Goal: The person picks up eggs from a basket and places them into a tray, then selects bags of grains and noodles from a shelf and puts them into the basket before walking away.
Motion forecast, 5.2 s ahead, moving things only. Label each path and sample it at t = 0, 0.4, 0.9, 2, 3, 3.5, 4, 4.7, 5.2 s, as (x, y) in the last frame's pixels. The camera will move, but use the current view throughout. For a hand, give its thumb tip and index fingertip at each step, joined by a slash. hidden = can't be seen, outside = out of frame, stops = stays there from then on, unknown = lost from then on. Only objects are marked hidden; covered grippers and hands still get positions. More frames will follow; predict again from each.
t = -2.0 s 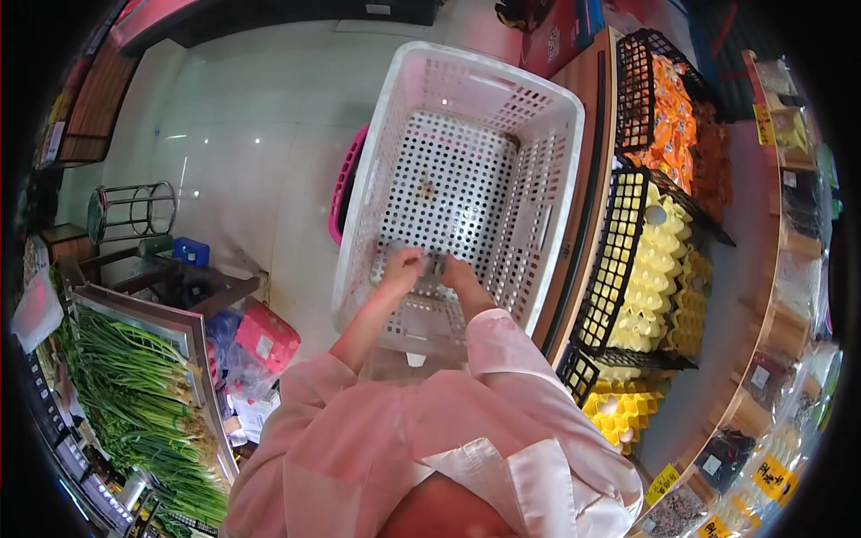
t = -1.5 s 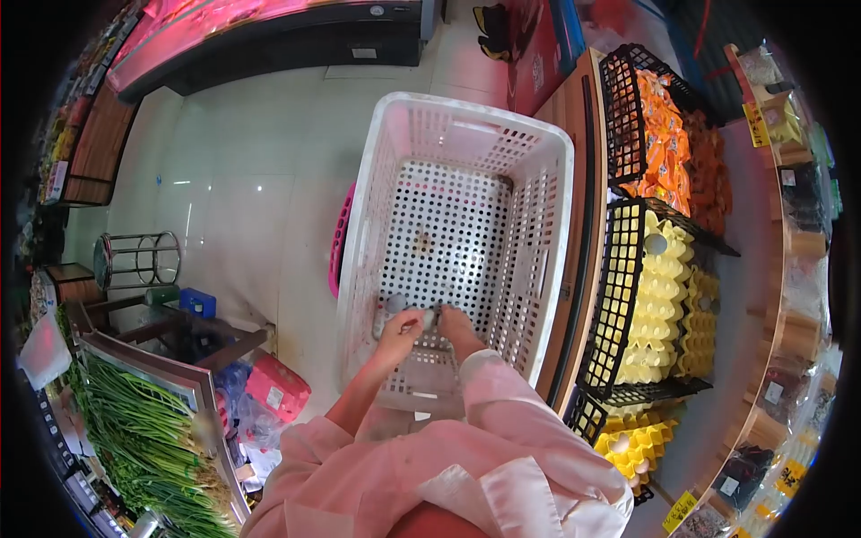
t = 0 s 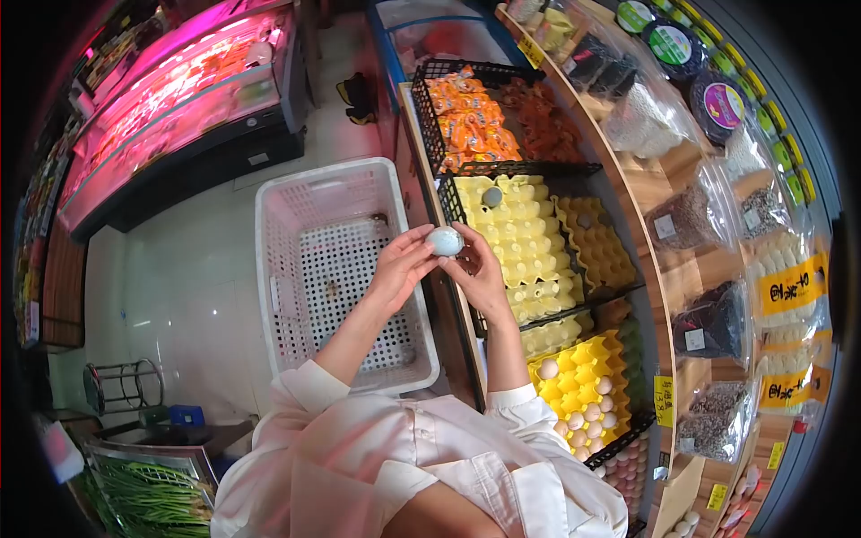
pale blue-green egg: (445, 241) (508, 214) (497, 213) stops
pale blue-green egg: hidden hidden hidden hidden (359, 348) (348, 299) (455, 257) (511, 233) (506, 235)
left hand: (430, 243)/(432, 228) (489, 223)/(489, 203) (499, 215)/(499, 205) (314, 313)/(316, 306) (329, 341)/(332, 335) (330, 295)/(334, 294) (440, 257)/(446, 245) (505, 238)/(518, 227) (505, 243)/(512, 233)
right hand: (443, 261)/(457, 226) (506, 224)/(516, 203) (496, 222)/(502, 205) (343, 321)/(338, 306) (352, 358)/(353, 339) (344, 313)/(342, 289) (454, 271)/(463, 238) (509, 241)/(516, 224) (503, 242)/(511, 226)

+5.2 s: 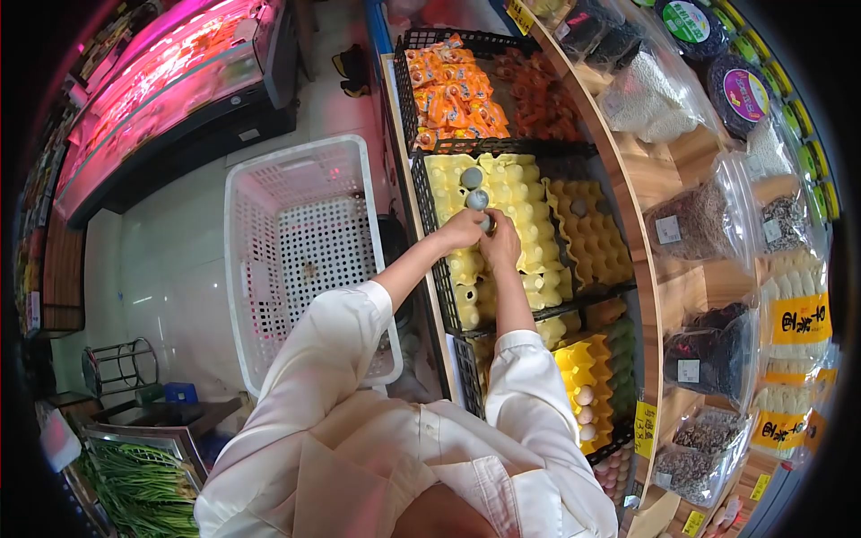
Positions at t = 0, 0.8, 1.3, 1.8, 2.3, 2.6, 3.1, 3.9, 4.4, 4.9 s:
pale blue-green egg: hidden hidden (318, 329) (315, 330) (300, 306) (337, 287) (489, 243) stops
left hand: (477, 233)/(488, 220) (277, 300)/(279, 286) (291, 341)/(292, 330) (292, 339)/(293, 331) (280, 304)/(291, 304) (317, 290)/(324, 274) (473, 259)/(484, 237) (486, 249)/(490, 232) (323, 278)/(327, 264) (275, 329)/(274, 327)
right hand: (479, 229)/(488, 212) (300, 314)/(295, 296) (306, 344)/(317, 319) (306, 338)/(313, 321) (290, 320)/(287, 295) (324, 305)/(328, 273) (479, 260)/(496, 234) (482, 254)/(495, 233) (339, 296)/(335, 272) (298, 338)/(294, 322)

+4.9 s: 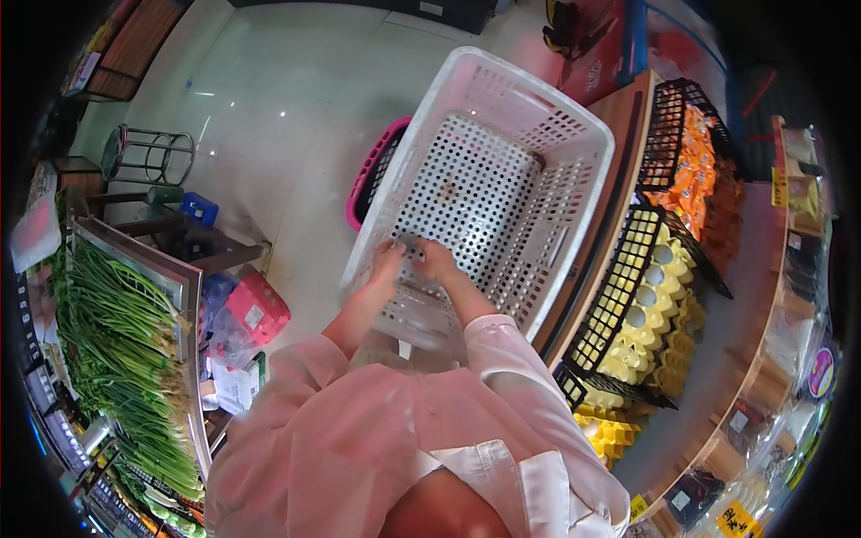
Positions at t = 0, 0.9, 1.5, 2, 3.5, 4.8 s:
gray-blue egg: (409, 246) (416, 234) (547, 283) (637, 377) (630, 338) (625, 339)
left hand: (403, 246)/(394, 237) (401, 247)/(394, 244) (534, 275)/(543, 271) (640, 378)/(648, 360) (638, 354)/(639, 338) (449, 390)/(468, 381)
right hand: (413, 264)/(415, 242) (407, 241)/(418, 228) (546, 311)/(571, 283) (630, 398)/(659, 388) (624, 348)/(638, 340) (451, 398)/(466, 384)

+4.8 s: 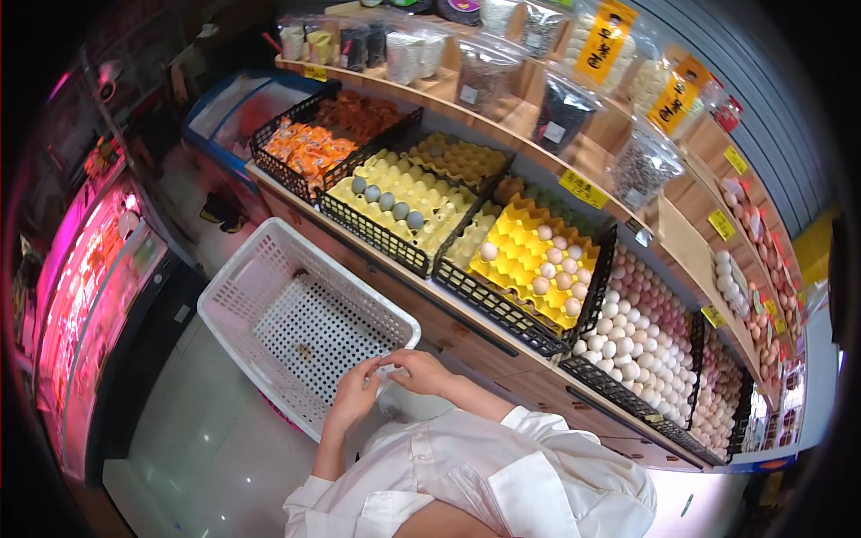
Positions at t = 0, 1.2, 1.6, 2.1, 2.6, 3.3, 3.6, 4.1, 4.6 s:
clear bag of speckled mixed grains: (642, 171) (642, 171) (642, 171) (642, 171) (642, 171) (642, 171) (639, 177) (641, 178) (652, 193)
left hand: (377, 376)/(378, 360) (557, 469)/(562, 453) (569, 460)/(573, 444) (548, 396)/(552, 380) (544, 334)/(552, 318) (629, 207)/(626, 193) (645, 164)/(629, 145) (648, 162)/(644, 154) (655, 177)/(650, 168)
right hand: (392, 377)/(383, 363) (570, 454)/(570, 441) (569, 448)/(570, 435) (552, 385)/(550, 369) (564, 327)/(566, 311) (663, 216)/(677, 205) (666, 189)/(678, 185) (662, 185)/(671, 179) (662, 206)/(677, 192)

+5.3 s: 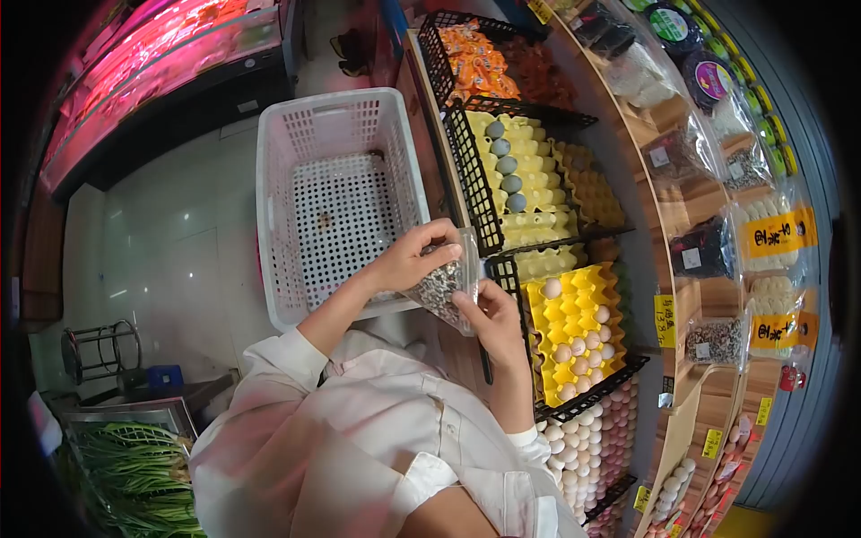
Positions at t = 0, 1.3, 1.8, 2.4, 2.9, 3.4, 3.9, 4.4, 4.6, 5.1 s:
clear bag of speckled mixed grains: (445, 280) (389, 257) stops
clear bag of speckled mixed grains: (714, 340) (714, 340) (714, 340) (714, 340) (717, 340) (730, 359) (571, 321) (374, 260) (347, 254) (361, 272)
left hand: (459, 252)/(455, 252) (395, 238)/(398, 240) (470, 270)/(474, 255) (708, 365)/(718, 350) (740, 345)/(742, 315) (749, 365)/(755, 346) (609, 306)/(609, 300) (371, 230)/(374, 226) (338, 223)/(342, 216) (353, 243)/(348, 246)
right hand: (457, 299)/(459, 299) (385, 256)/(396, 248) (456, 287)/(457, 269) (713, 395)/(728, 391) (737, 368)/(739, 368) (738, 397)/(746, 391) (605, 378)/(618, 368) (377, 276)/(393, 276) (345, 260)/(359, 262) (353, 263)/(362, 266)

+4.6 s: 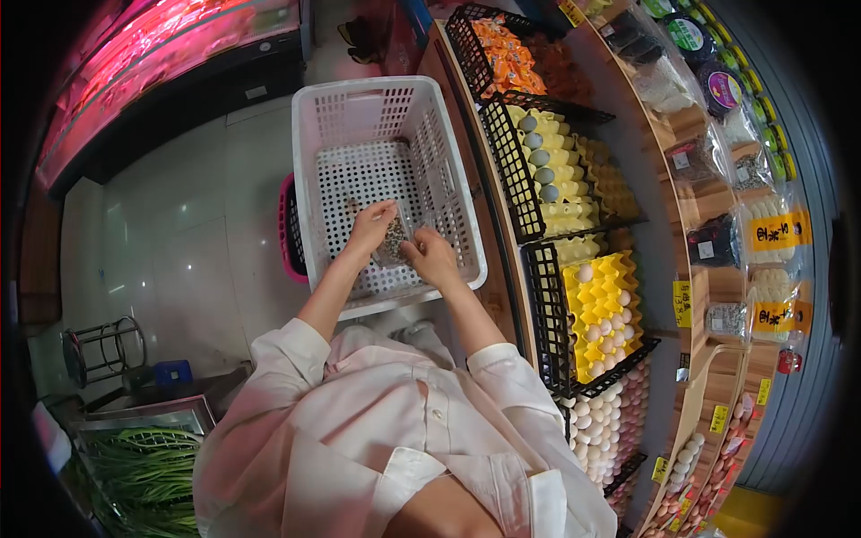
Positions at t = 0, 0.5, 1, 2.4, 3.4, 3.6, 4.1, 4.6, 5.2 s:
clear bag of speckled mixed grains: (393, 239) (397, 257) (399, 258) hidden hidden hidden hidden (404, 235) (404, 235)
clear bag of black grains: (713, 242) (713, 242) (713, 242) (713, 242) (734, 251) (717, 255) (436, 224) (368, 248) (378, 253)
left hand: (393, 209)/(393, 201) (398, 229)/(388, 232) (401, 242)/(393, 242) (671, 320)/(681, 308) (756, 233)/(755, 231) (753, 235)/(753, 234) (458, 187)/(454, 186) (359, 221)/(358, 220) (376, 232)/(373, 239)
right hand: (404, 246)/(416, 247) (395, 249)/(402, 252) (408, 250)/(410, 248) (670, 342)/(676, 328) (751, 294)/(757, 288) (739, 304)/(748, 295) (459, 262)/(475, 227) (369, 238)/(376, 241) (379, 245)/(383, 247)

